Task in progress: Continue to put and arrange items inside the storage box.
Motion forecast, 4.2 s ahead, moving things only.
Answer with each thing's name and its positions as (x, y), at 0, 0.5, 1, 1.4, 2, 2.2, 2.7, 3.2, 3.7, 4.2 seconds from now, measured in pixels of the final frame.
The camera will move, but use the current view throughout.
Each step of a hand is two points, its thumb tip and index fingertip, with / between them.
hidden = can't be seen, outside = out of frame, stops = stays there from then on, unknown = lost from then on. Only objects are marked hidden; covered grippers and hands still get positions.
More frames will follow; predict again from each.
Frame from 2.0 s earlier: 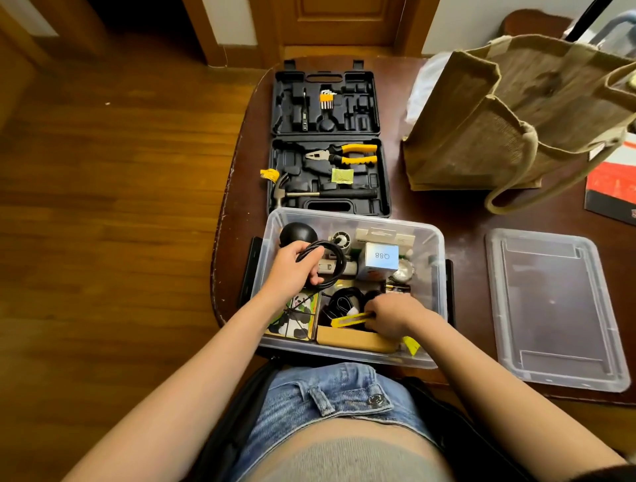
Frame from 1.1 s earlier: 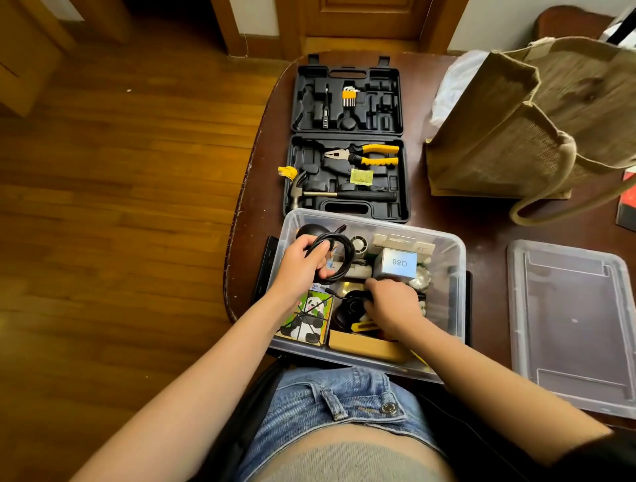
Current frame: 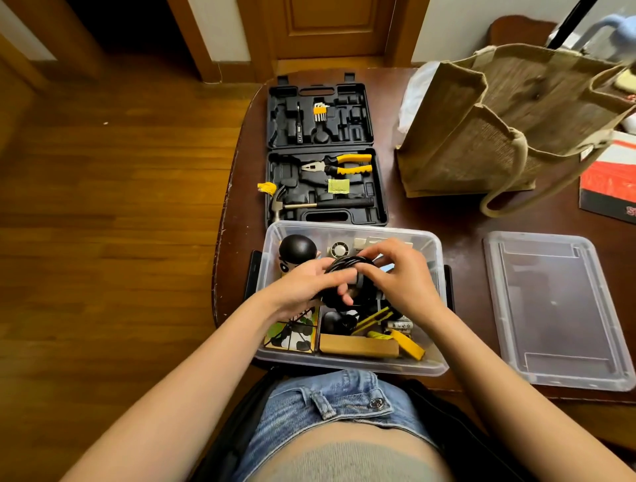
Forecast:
second coiled black cable: (358, 279) (353, 285) (347, 288) (350, 286) hidden hidden hidden hidden hidden hidden
black cable bundle with white tie: (350, 319) (350, 319) (352, 320) (368, 308) (390, 278) (390, 272) (384, 287) (379, 299) (400, 287) (411, 295)
black cable bundle with gray tie: hidden hidden hidden hidden (378, 311) (378, 311) (378, 311) (361, 319) (366, 321) (370, 320)
left hand: (356, 271)/(355, 276) (345, 290)/(345, 286) (334, 285)/(339, 273) (330, 273)/(337, 260) (326, 307)/(328, 305) (336, 325)/(339, 311) (331, 328)/(342, 312) (352, 323)/(364, 308) (361, 321)/(368, 303) (368, 331)/(356, 303)
right hand: (354, 262)/(357, 257) (373, 310)/(369, 297) (360, 318)/(349, 306) (361, 318)/(354, 305) (374, 286)/(375, 283) (377, 280)/(394, 296) (396, 312)/(382, 290) (383, 310)/(387, 304) (407, 293)/(423, 296) (413, 302)/(431, 308)

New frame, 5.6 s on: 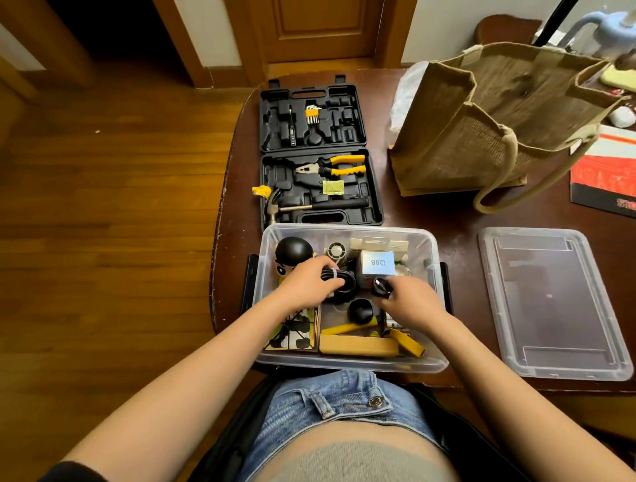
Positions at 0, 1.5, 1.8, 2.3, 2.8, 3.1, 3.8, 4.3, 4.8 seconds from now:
black cable bundle with white tie: (383, 288) (377, 294) (407, 293) (395, 298) (364, 311) (368, 305) (356, 300) (353, 298) (357, 308)
black cable bundle with gray tie: (337, 276) (318, 261) (329, 270) (351, 297) (345, 300) (351, 300) (344, 297) (344, 296) (336, 306)
yellow utility knife: (346, 327) (351, 290) (398, 280) (395, 286) stops
left hand: (343, 278)/(339, 268) (320, 261)/(324, 253) (332, 267)/(333, 259) (350, 298)/(350, 284) (339, 294)/(343, 287) (340, 299)/(347, 297) (327, 294)/(344, 291) (329, 289)/(341, 289) (324, 287)/(336, 286)
right hand: (372, 295)/(379, 292) (377, 304)/(380, 303) (407, 306)/(415, 315) (386, 306)/(391, 305) (372, 314)/(351, 296) (373, 311)/(366, 297) (351, 309)/(362, 299) (356, 304)/(361, 299) (358, 321)/(356, 310)

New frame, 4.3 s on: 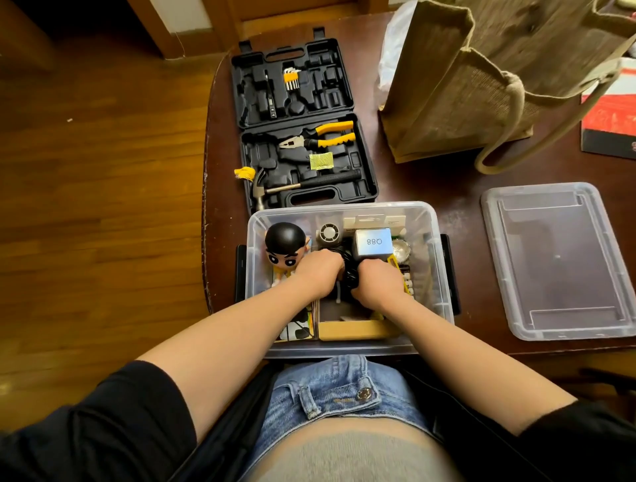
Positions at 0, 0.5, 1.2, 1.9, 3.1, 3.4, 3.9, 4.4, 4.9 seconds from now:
black cable bundle with white tie: (352, 281) (356, 292) (340, 305) (347, 307) (352, 307) (353, 307) (348, 310) (342, 313) (342, 313)
black cable bundle with gray tie: (343, 279) (335, 290) (330, 296) (349, 291) (357, 296) hidden hidden hidden hidden
yellow tape measure: (410, 323) (410, 323) (410, 323) (410, 323) (410, 323) (410, 323) (412, 324) (396, 280) (386, 272)
round black object: (362, 291) (362, 291) (362, 291) (362, 291) (362, 291) (362, 291) (375, 300) stops
left hand: (326, 273)/(339, 271) (321, 272)/(334, 270) (320, 289)/(336, 281) (330, 299)/(329, 280) (337, 293)/(344, 279) (335, 292)/(345, 277) (364, 293)/(380, 280) (365, 288)/(380, 276) (370, 271)/(376, 265)
right hand: (356, 286)/(361, 279) (359, 304)/(356, 292) (347, 304)/(348, 296) (353, 305)/(362, 301) (365, 306)/(365, 286) (386, 293)/(380, 277) (409, 304)/(417, 307) (401, 285)/(403, 280) (387, 280)/(386, 269)

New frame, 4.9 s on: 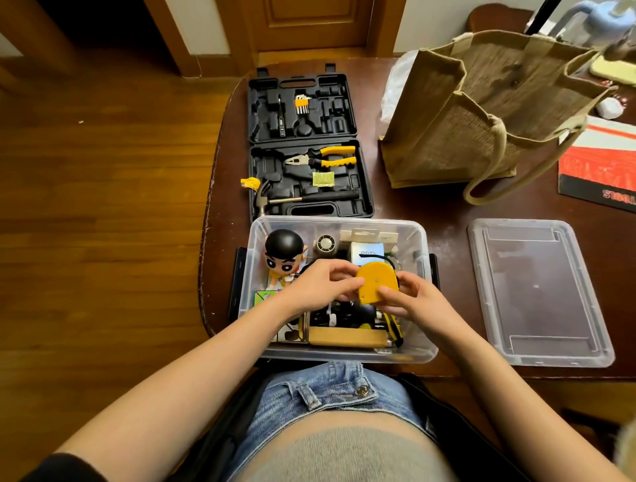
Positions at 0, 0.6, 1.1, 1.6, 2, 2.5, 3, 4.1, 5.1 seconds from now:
coiled black cable: (324, 270) (324, 270) (324, 270) (324, 270) (324, 270) (335, 274) (338, 275) (321, 272) (321, 272)
yellow tape measure: (377, 282) (369, 279) (367, 275) (361, 280) (359, 286) (359, 286) (361, 285) (362, 280) (362, 280)
left hand: (362, 279)/(367, 275) (344, 291)/(353, 287) (329, 301)/(341, 296) (327, 305)/(337, 303) (327, 306)/(340, 298) (327, 263)/(329, 255) (322, 261)/(325, 265) (349, 304)/(358, 290) (351, 321)/(358, 318)
right hand: (377, 289)/(377, 279) (379, 280)/(375, 282) (376, 277)/(376, 272) (378, 285)/(373, 278) (374, 290)/(363, 275) (380, 292)/(365, 274) (386, 294)/(371, 278) (376, 303)/(365, 289) (373, 299)/(370, 295)

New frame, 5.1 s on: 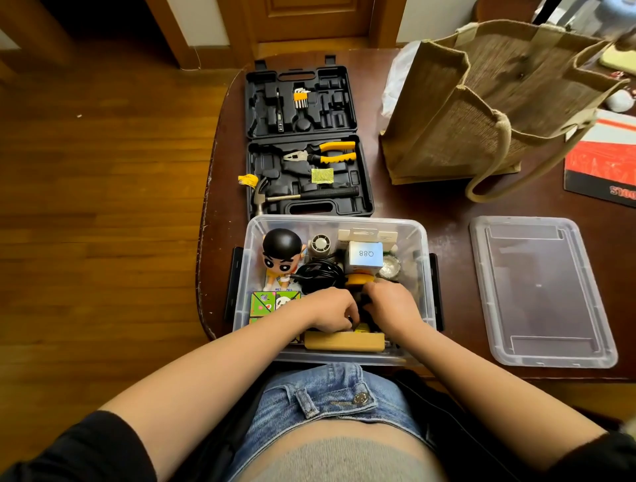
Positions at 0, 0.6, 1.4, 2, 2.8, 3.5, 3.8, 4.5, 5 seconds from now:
small glass jar with silver lid: (390, 266) (387, 265) (391, 266) (372, 304) (359, 293) stops
small yellow packet: (363, 327) (363, 327) (363, 327) (363, 327) (363, 327) (363, 327) (362, 326) (363, 277) hidden
left hand: (350, 321)/(357, 318) (340, 306)/(360, 289) (344, 304)/(355, 280) (367, 307)/(377, 288) (341, 294)/(346, 286) (346, 300)/(354, 287) (323, 305)/(340, 309) (337, 319)/(344, 324) (335, 325)/(332, 337)
right hand: (372, 299)/(369, 295) (394, 277)/(385, 277) (394, 285)/(387, 275) (381, 310)/(381, 311) (363, 296)/(372, 288) (397, 303)/(388, 297) (387, 319)/(353, 319) (365, 282)/(376, 297) (378, 315)/(373, 320)

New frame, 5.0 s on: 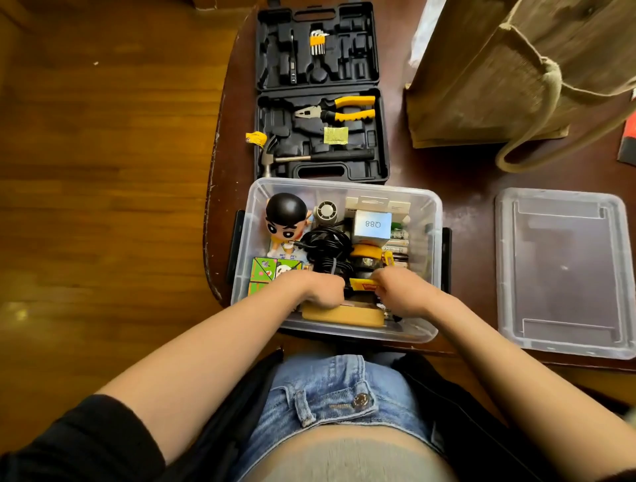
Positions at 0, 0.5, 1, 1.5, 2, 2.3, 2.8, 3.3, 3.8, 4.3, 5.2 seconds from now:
yellow utility knife: (389, 260) (389, 260) (389, 260) (389, 260) (389, 260) (389, 260) (389, 260) (389, 260) (389, 260) (392, 258) (407, 244)
yellow and black screwdriver: (362, 284) (356, 293) stops
left hand: (336, 295)/(333, 307) (334, 295)/(338, 297) (335, 295)/(339, 296) (336, 293)/(337, 305) (337, 280)/(342, 283) (336, 280)/(341, 285) (337, 282)/(342, 287) (339, 282)/(342, 285) (339, 290)/(346, 290) (358, 254)/(364, 248) (393, 263)/(402, 259)
right hand: (382, 288)/(376, 293) (369, 292)/(350, 286) (364, 299)/(367, 294) (383, 290)/(381, 287) (370, 291)/(372, 292) (370, 294)/(373, 292) (376, 292)/(377, 288) (371, 292)/(376, 287) (365, 280)/(382, 279) (406, 275)/(399, 276) (396, 247)/(400, 254)

